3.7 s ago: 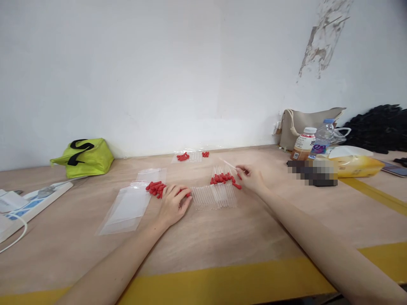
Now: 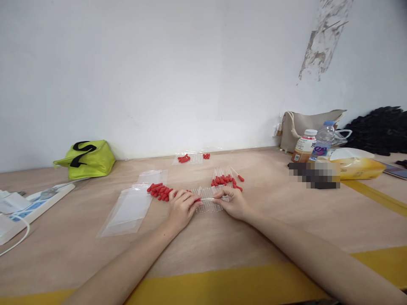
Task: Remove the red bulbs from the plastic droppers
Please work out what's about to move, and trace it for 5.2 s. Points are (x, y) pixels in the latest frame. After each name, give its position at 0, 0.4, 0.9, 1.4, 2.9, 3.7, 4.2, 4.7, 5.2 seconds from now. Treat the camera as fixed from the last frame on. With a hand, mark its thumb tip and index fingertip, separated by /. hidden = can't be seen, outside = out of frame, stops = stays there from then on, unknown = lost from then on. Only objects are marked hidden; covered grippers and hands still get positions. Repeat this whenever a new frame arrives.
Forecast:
clear dropper tube: (208, 199) (208, 208) (219, 192) (213, 194) hidden hidden hidden hidden hidden
red dropper bulb: (197, 200) (199, 208) (171, 187) (172, 187) hidden hidden hidden hidden hidden
clear dropper tube: hidden hidden hidden hidden (209, 174) (203, 197) (205, 200) (192, 190) (195, 197)
red dropper bulb: hidden hidden hidden hidden (218, 183) (211, 196) (213, 198) (242, 178) (243, 187)
left hand: (202, 202)/(202, 199) (202, 210)/(199, 207) (174, 190)/(175, 189) (173, 188)/(172, 187) (199, 194)/(203, 194) (200, 201)/(201, 201) (196, 201)/(198, 205) (188, 198)/(195, 188) (195, 199)/(198, 198)
right hand: (213, 200)/(214, 200) (214, 206)/(214, 207) (220, 193)/(218, 195) (215, 193)/(213, 193) (219, 183)/(219, 188) (214, 194)/(213, 195) (219, 194)/(216, 196) (243, 181)/(243, 181) (240, 186)/(243, 189)

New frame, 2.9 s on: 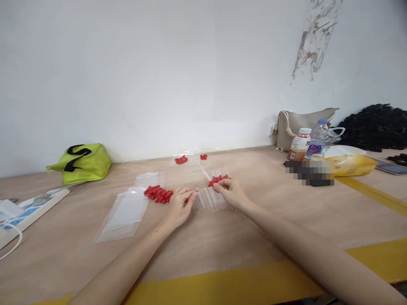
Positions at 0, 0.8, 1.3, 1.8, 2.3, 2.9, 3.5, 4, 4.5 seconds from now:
clear dropper tube: (206, 175) (200, 198) (202, 201) (189, 191) (192, 198) (193, 202) hidden hidden hidden
red dropper bulb: (214, 184) (208, 197) (210, 199) (239, 178) (240, 187) (242, 188) (241, 189) (241, 189) hidden
left hand: (196, 195)/(200, 195) (197, 203)/(198, 202) (193, 203)/(196, 206) (185, 200)/(193, 189) (192, 201)/(196, 200) (203, 212)/(197, 195) (189, 207)/(191, 198) (186, 201)/(192, 195) (198, 202)/(197, 196)
right hand: (215, 183)/(216, 188) (211, 195)/(210, 195) (216, 194)/(213, 197) (240, 181)/(240, 181) (237, 186)/(241, 189) (239, 182)/(243, 188) unknown

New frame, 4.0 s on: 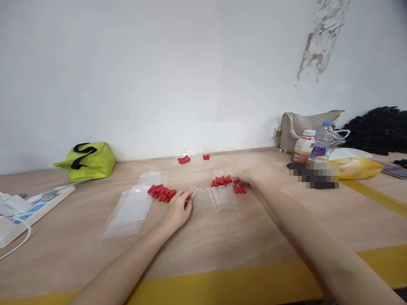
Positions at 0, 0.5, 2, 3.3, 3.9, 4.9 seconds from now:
clear dropper tube: hidden (222, 173) (193, 189) (195, 198) hidden hidden
red dropper bulb: hidden (230, 182) (236, 177) (245, 187) stops
clear dropper tube: hidden hidden hidden hidden (226, 173) (207, 205)
red dropper bulb: hidden hidden hidden hidden (231, 180) (215, 205)
left hand: (189, 200)/(195, 194) (201, 202)/(200, 196) (186, 198)/(193, 190) (200, 212)/(198, 197) (198, 208)/(198, 195) (205, 209)/(208, 204)
right hand: (233, 179)/(236, 182) (233, 184)/(234, 187) (238, 180)/(234, 176) (247, 180)/(250, 183) (228, 179)/(234, 182) (220, 204)/(217, 204)

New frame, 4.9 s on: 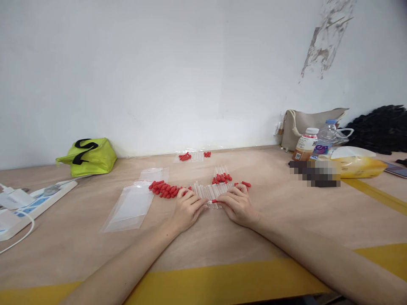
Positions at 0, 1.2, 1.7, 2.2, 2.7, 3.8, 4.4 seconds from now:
clear dropper tube: (208, 202) (191, 197) (199, 181) (200, 189) (204, 195) hidden hidden
red dropper bulb: (216, 201) (232, 191) (247, 170) (243, 179) (244, 184) hidden hidden
clear dropper tube: hidden hidden hidden hidden hidden (224, 170) (212, 199)
red dropper bulb: hidden hidden hidden hidden hidden (226, 177) (222, 199)
left hand: (205, 205)/(209, 201) (190, 199)/(193, 200) (192, 191)/(198, 181) (199, 194)/(204, 194) (209, 205)/(214, 198) (204, 206)/(210, 196) (205, 200)/(211, 189)
right hand: (221, 201)/(218, 201) (232, 196)/(231, 198) (249, 172)/(250, 168) (243, 181)/(245, 181) (244, 181)/(244, 184) (225, 173)/(229, 178) (227, 196)/(230, 197)

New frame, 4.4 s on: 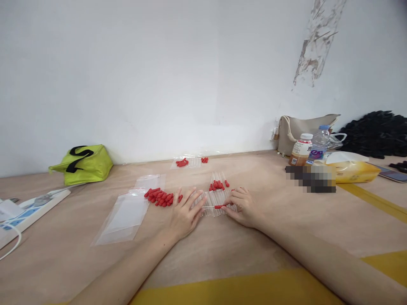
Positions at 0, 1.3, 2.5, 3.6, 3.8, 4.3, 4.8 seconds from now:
clear dropper tube: (209, 208) (194, 198) (202, 202) hidden hidden hidden hidden
red dropper bulb: (219, 207) (228, 185) (239, 189) hidden hidden hidden hidden
clear dropper tube: hidden hidden hidden (225, 168) (219, 174) (210, 208) (210, 208)
red dropper bulb: hidden hidden hidden (230, 179) (228, 179) (219, 206) (218, 208)
left hand: (201, 208)/(208, 197) (184, 203)/(193, 196) (212, 214)/(211, 203) (194, 201)/(195, 199) (196, 203)/(195, 192) (206, 211)/(209, 205) (205, 210)/(206, 210)
right hand: (224, 204)/(227, 205) (235, 189)/(232, 187) (238, 190)/(240, 190) (229, 178)/(232, 181) (230, 181)/(231, 181) (220, 208)/(218, 206) (222, 207)/(219, 207)

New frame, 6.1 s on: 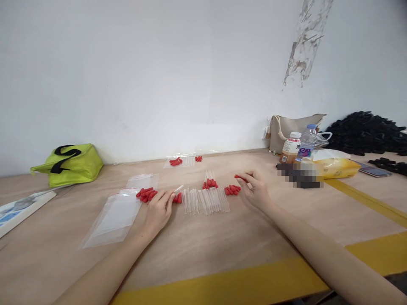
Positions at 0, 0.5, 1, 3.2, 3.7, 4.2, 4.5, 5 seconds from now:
clear dropper tube: (178, 189) (185, 196) (187, 200) hidden hidden hidden hidden hidden
clear dropper tube: hidden hidden hidden hidden (203, 206) (201, 212) (201, 213) (182, 191)
red dropper bulb: hidden hidden hidden hidden (217, 204) (209, 211) (208, 213) (227, 180)
left hand: (172, 197)/(176, 191) (183, 196)/(186, 197) (188, 199)/(189, 201) (192, 212)/(187, 194) (197, 213)/(198, 199) (199, 212)/(201, 211) (198, 214)/(200, 215) (177, 199)/(184, 191)
right hand: (242, 180)/(236, 177) (238, 180)/(240, 180) (233, 181)/(235, 182) unknown

